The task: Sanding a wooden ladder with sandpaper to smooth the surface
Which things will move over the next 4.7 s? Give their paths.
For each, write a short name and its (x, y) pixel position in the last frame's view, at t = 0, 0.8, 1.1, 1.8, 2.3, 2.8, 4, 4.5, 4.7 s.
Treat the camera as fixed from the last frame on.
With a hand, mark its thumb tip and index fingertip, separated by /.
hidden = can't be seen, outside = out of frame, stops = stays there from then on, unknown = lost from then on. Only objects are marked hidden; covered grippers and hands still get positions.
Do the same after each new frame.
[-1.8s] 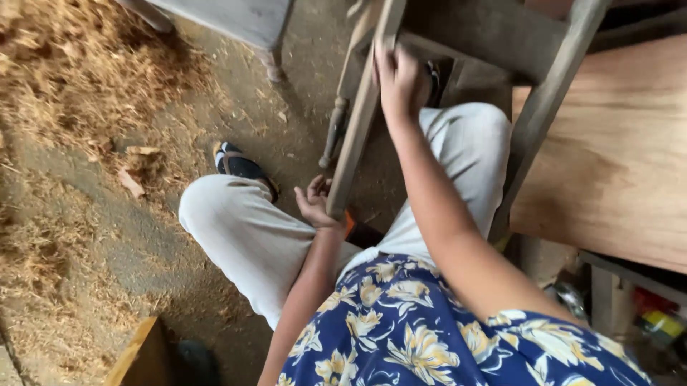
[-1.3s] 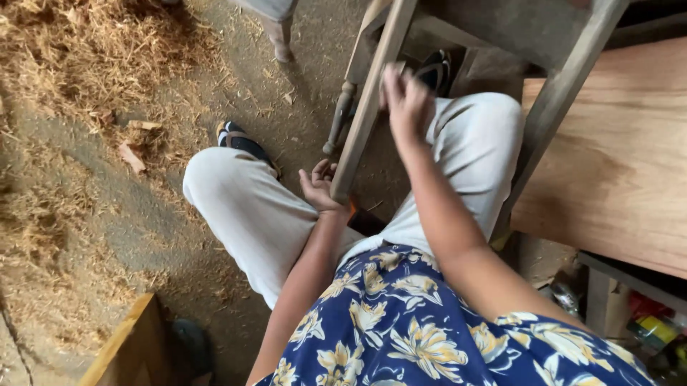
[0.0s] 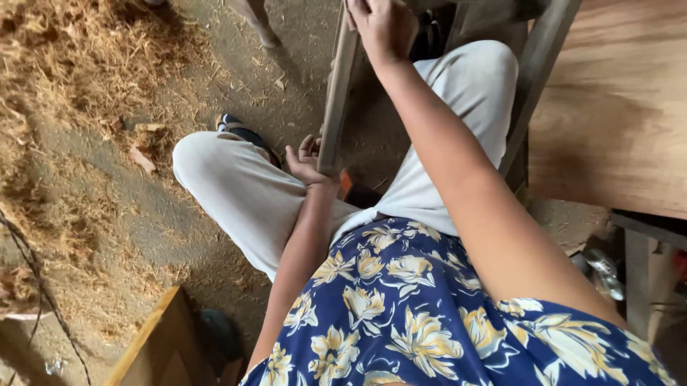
small folded piece of sandpaper: (350, 13) (323, 140) (344, 33) (343, 57) (345, 49) (350, 18) (324, 118) (334, 78) (322, 136)
left hand: (289, 145)/(309, 138) (289, 149)/(311, 137) (291, 148)/(313, 137) (294, 142)/(316, 133) (294, 141)/(317, 131) (294, 146)/(315, 137) (293, 134)/(314, 129) stops
right hand: outside/(364, 23) (319, 147)/(340, 157) (340, 40)/(355, 67) (334, 74)/(353, 89) (338, 61)/(358, 81) (342, 18)/(364, 40) (342, 106)/(348, 109) (328, 87)/(348, 99) (321, 129)/(338, 127)

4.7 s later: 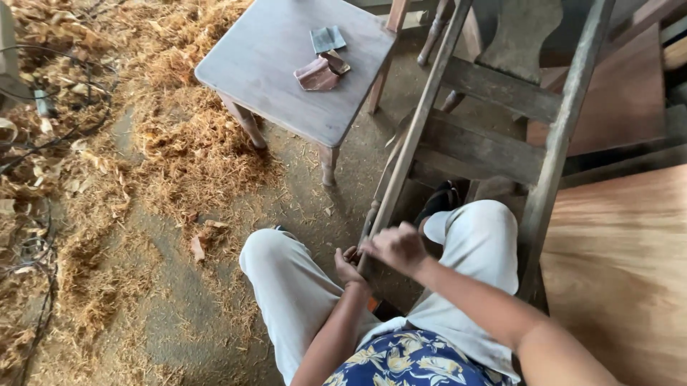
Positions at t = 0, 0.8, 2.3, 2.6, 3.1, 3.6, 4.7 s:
small folded piece of sandpaper: (365, 244) (413, 155) (412, 157) (402, 188) (410, 193) (400, 192) (396, 200)
right hand: (366, 239)/(379, 240) (405, 147)/(409, 160) (406, 149)/(410, 163) (394, 178)/(402, 194) (404, 184)/(410, 199) (392, 181)/(397, 198) (393, 192)/(393, 210)

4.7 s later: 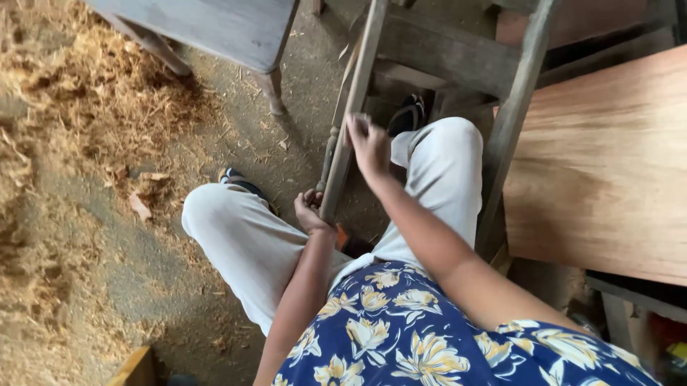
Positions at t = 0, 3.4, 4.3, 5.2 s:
small folded piece of sandpaper: (355, 123) (364, 89) (360, 169) (379, 63)
right hand: (351, 114)/(354, 136) (358, 83)/(364, 100) (350, 159)/(360, 167) (366, 73)/(378, 92)

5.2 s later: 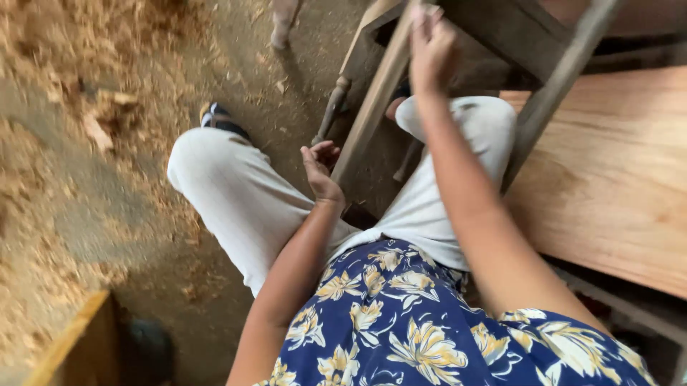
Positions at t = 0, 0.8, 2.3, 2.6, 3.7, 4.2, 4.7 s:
small folded piece of sandpaper: (423, 15) (402, 21) (509, 158) (481, 228) (510, 154) (512, 154) (493, 181)
left hand: (299, 152)/(328, 143) (339, 131)/(328, 122) (388, 90)/(355, 82) (375, 89)/(347, 85) (360, 76)/(340, 83) (505, 140)/(488, 122) (492, 121)/(476, 139)
right hand: (406, 24)/(412, 50) (403, 12)/(407, 41) (505, 157)/(498, 176) (481, 215)/(472, 222) (511, 149)/(511, 156) (510, 148)/(510, 155) (495, 172)/(492, 177)

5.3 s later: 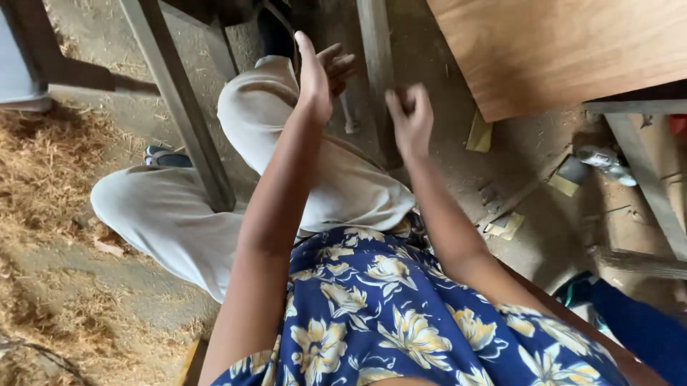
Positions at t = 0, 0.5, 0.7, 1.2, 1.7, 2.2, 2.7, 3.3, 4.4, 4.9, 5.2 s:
small folded piece of sandpaper: (403, 100) (431, 181) (406, 113) (399, 108) outside (395, 97) (397, 114) (400, 108) (399, 31) (401, 76) (400, 89)
left hand: (296, 38)/(343, 43) (267, 50)/(304, 54) (278, 48)/(318, 50) (289, 43)/(329, 50) (269, 39)/(308, 46) (282, 37)/(321, 47) (283, 39)/(320, 48) (282, 43)/(319, 50) (311, 35)/(347, 46) (318, 32)/(345, 49) (332, 28)/(361, 45)
right hand: (391, 96)/(406, 108) (416, 169)/(423, 171) (402, 111)/(411, 111) (383, 104)/(399, 109) outside (380, 90)/(395, 95) (381, 100)/(396, 100) (384, 96)/(397, 97) (390, 15)/(409, 20) (389, 72)/(413, 53) (389, 83)/(411, 60)

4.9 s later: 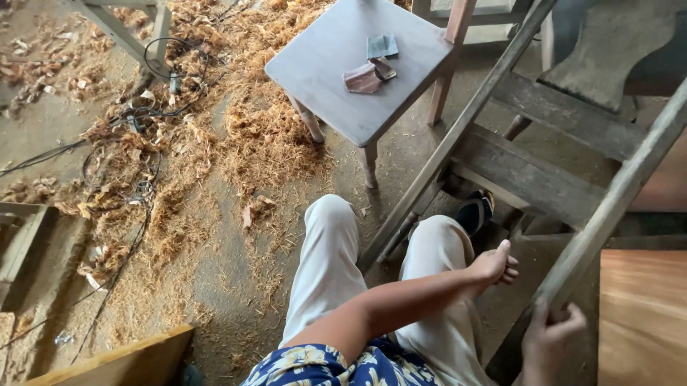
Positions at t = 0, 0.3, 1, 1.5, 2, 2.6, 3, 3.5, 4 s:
small folded piece of sandpaper: (547, 314) (538, 322) (540, 359) (612, 225) (561, 304) (592, 243) (585, 256) (545, 329) (626, 223)
left hand: (508, 238)/(516, 262) (518, 244)/(527, 270) (511, 253)/(522, 275) (494, 242)/(503, 262) (490, 245)/(500, 266) (516, 257)/(526, 277) (498, 242)/(512, 262) (489, 239)/(499, 258) (490, 229)/(502, 247)
right hand: (540, 302)/(570, 310) (533, 309)/(562, 313) (540, 343)/(547, 345) (598, 209)/(607, 220) (554, 285)/(562, 299) (588, 229)/(591, 242) (583, 234)/(603, 254) (537, 311)/(540, 330) (617, 212)/(622, 224)

